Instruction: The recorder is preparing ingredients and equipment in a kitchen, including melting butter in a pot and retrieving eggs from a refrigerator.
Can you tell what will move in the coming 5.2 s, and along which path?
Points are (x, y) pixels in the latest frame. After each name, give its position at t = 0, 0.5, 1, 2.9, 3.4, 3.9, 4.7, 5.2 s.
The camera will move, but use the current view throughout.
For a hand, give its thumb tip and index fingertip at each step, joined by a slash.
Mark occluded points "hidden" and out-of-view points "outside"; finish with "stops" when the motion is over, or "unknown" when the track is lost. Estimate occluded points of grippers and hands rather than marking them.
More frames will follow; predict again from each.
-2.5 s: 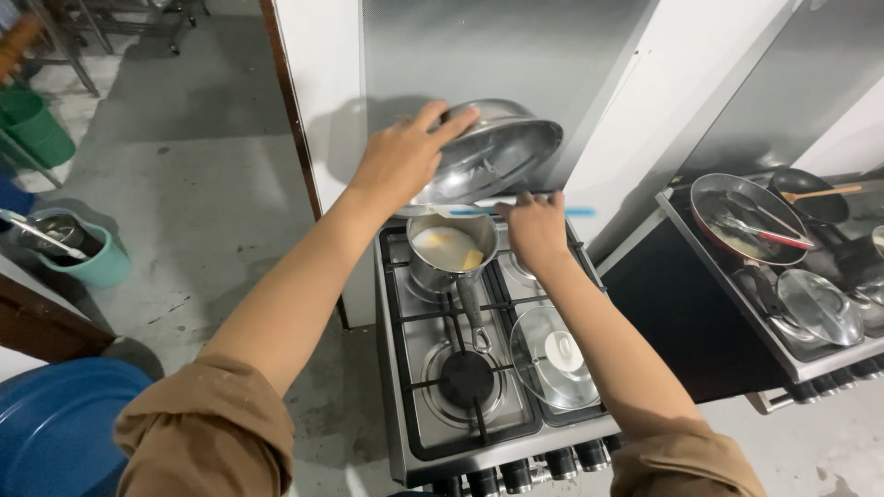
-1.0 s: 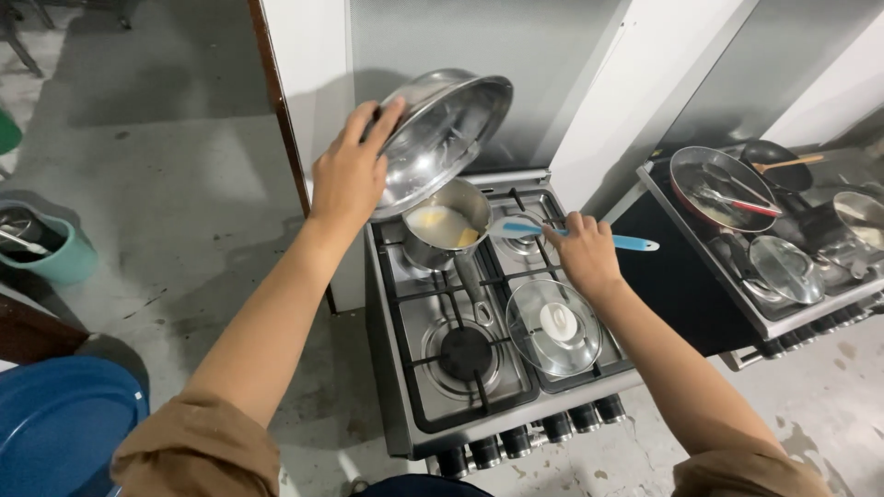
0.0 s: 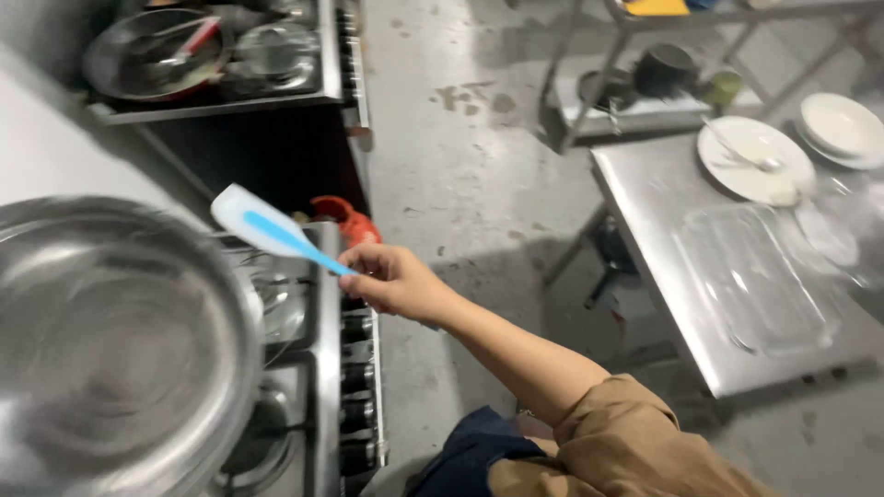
stainless steel mixing bowl: (448, 254) (561, 205) (641, 190) hidden hidden hidden hidden hidden
blue silicone spatula: (287, 239) (667, 183) (685, 200) hidden hidden hidden hidden hidden
right hand: (344, 278)/(334, 269) (681, 224)/(674, 212) (701, 231)/(704, 205) unknown

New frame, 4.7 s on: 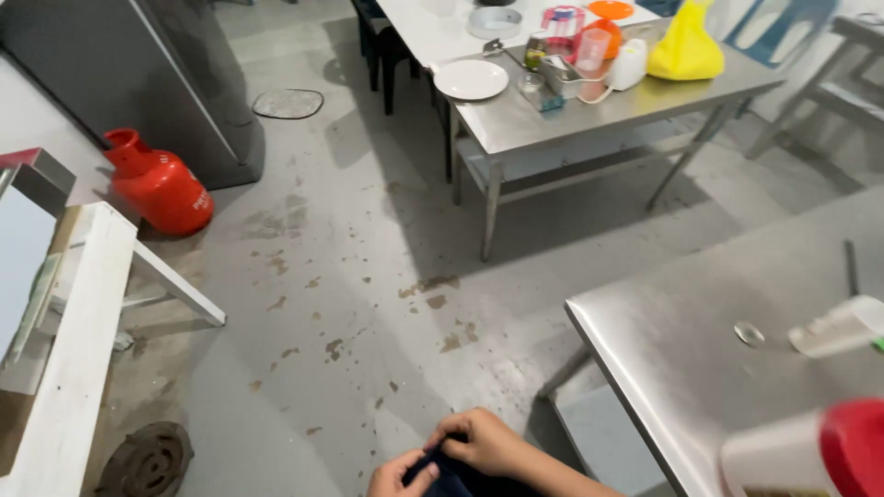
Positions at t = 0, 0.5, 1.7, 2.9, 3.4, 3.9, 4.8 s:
left hand: (438, 471)/(438, 457) (437, 309)/(435, 308) (426, 179)/(426, 179) (329, 196)/(330, 204) unknown
right hand: (449, 450)/(432, 452) (453, 268)/(445, 268) (453, 126)/(453, 127) (351, 173)/(348, 181) (325, 156)/(322, 164) (325, 83)/(323, 90) outside

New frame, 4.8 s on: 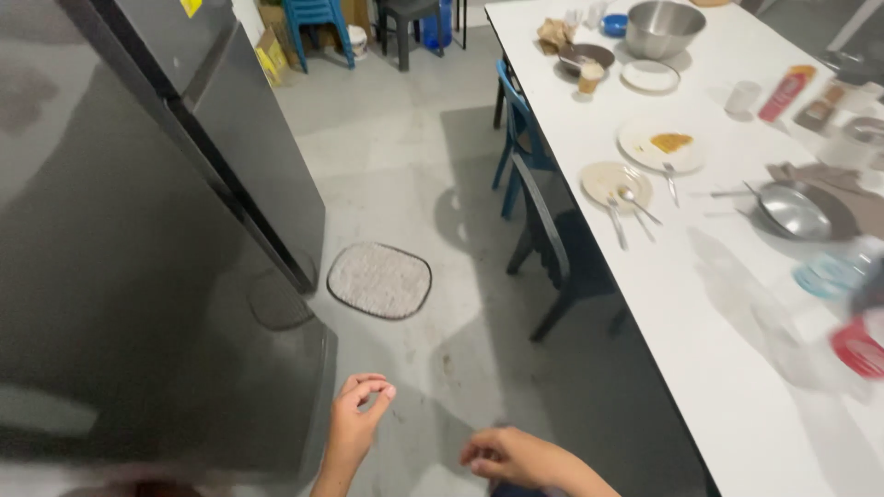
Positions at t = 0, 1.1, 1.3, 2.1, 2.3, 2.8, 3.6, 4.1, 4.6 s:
gray lower refrigerator door: (262, 173) (262, 174) (253, 168) (277, 135) (301, 125) (336, 110) (344, 108) (369, 138) (369, 138)
left hand: (386, 390)/(385, 386) (198, 130)/(177, 145) (180, 123)/(166, 140) (292, 98)/(291, 107) (340, 80)/(335, 88) (389, 124)/(383, 133) (381, 142)/(375, 151) (307, 220)/(301, 226) (269, 223)/(257, 223)

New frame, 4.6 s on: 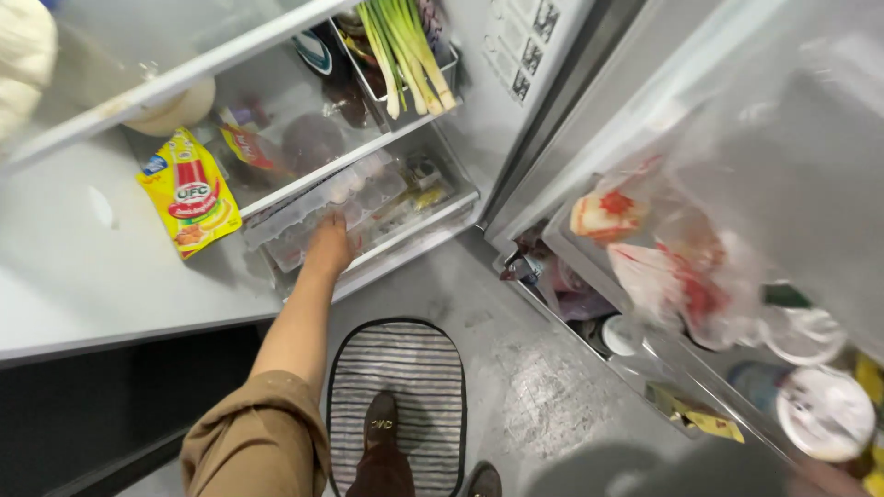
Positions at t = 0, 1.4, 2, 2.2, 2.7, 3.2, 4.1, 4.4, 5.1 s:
gray lower refrigerator door: (704, 262) (704, 262) (704, 262) (704, 262) outside outside hidden hidden hidden
white egg: hidden hidden hidden (365, 228) outside hidden hidden hidden hidden
white egg: hidden hidden hidden (353, 243) outside hidden hidden hidden hidden
left hand: (352, 237)/(339, 213) (361, 194)/(349, 171) (349, 198)/(349, 185) (370, 238)/(352, 225) outside unknown
right hand: (718, 451)/(735, 420) (454, 395)/(452, 376) (460, 393)/(457, 377) (443, 394)/(439, 373) outside outside unknown

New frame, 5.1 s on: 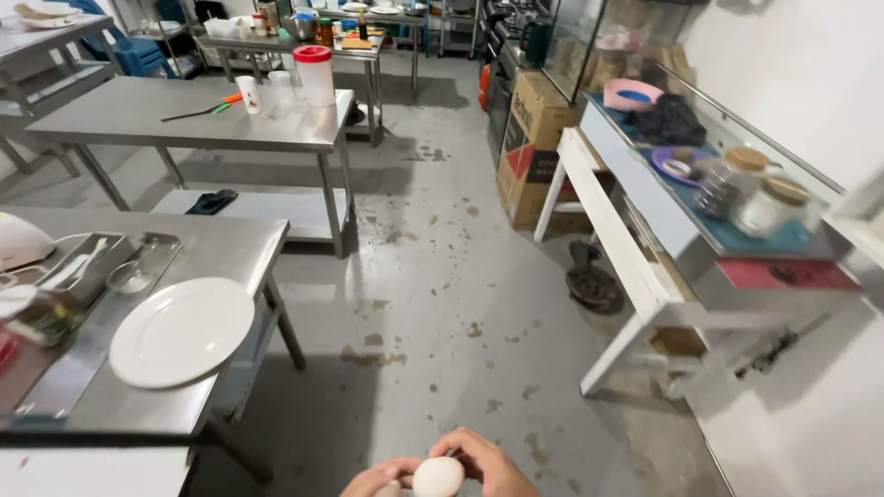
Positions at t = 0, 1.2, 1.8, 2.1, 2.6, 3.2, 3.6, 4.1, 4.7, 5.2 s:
white egg: (438, 478) (419, 86) (424, 50) (436, 34) outside outside outside outside outside outside
white egg: hidden (381, 137) (404, 52) (411, 48) hidden hidden hidden outside outside outside
left hand: (391, 464)/(418, 465) (382, 126)/(393, 131) (411, 47)/(415, 50) (417, 43)/(420, 46) (407, 40)/(409, 44) (444, 15)/(446, 19) (435, 11)/(439, 13) outside outside outside
right hand: (442, 481)/(439, 454) (420, 87)/(418, 84) (423, 49)/(422, 51) (436, 32)/(434, 36) outside outside outside outside outside outside

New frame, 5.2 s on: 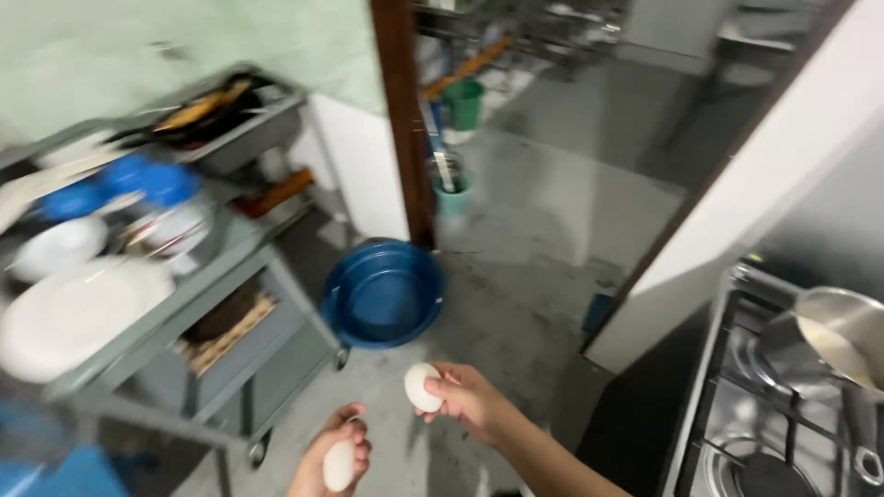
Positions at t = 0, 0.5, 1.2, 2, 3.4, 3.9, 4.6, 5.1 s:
white egg: (424, 387) (531, 182) (615, 76) (754, 30) outside outside outside outside
white egg: (340, 464) (452, 226) (525, 148) (663, 76) outside outside outside outside
left hand: (344, 427)/(357, 407) (463, 215)/(471, 216) (537, 138)/(542, 141) (675, 72)/(679, 77) outside outside outside outside
right hand: (427, 379)/(410, 379) (535, 187)/(527, 188) (619, 70)/(610, 79) (760, 25)/(752, 32) outside outside outside outside

